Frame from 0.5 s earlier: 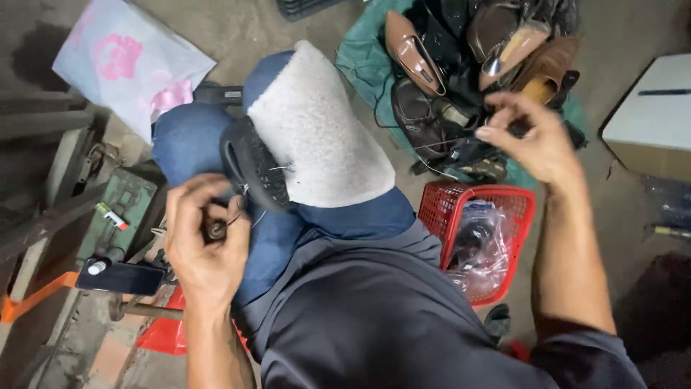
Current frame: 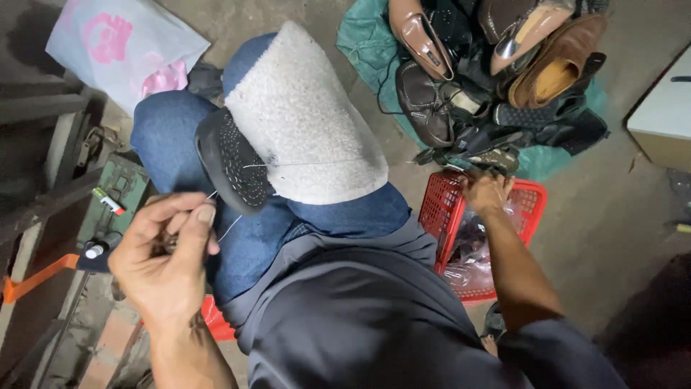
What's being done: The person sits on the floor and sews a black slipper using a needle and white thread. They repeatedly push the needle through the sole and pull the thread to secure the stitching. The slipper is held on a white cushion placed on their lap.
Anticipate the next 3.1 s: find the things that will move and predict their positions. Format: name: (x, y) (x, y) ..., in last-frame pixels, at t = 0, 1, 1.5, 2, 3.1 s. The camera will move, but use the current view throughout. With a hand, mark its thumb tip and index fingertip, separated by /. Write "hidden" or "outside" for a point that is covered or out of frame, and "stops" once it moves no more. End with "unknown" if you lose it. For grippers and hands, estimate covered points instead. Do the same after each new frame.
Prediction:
sewing awl needle with dark handle: (186, 221) (196, 211) (210, 208) (194, 221) (203, 222)
white thread: (318, 163) (297, 150) (440, 98) (629, 28) (194, 201)
left hand: (207, 207)/(197, 201) (205, 204)/(196, 185) (217, 201)/(217, 209) (222, 200)/(220, 191) (208, 213)/(218, 206)
right hand: (461, 176)/(476, 187) (596, 87)/(586, 96) (651, 155)/(686, 143) outside (275, 199)/(299, 236)

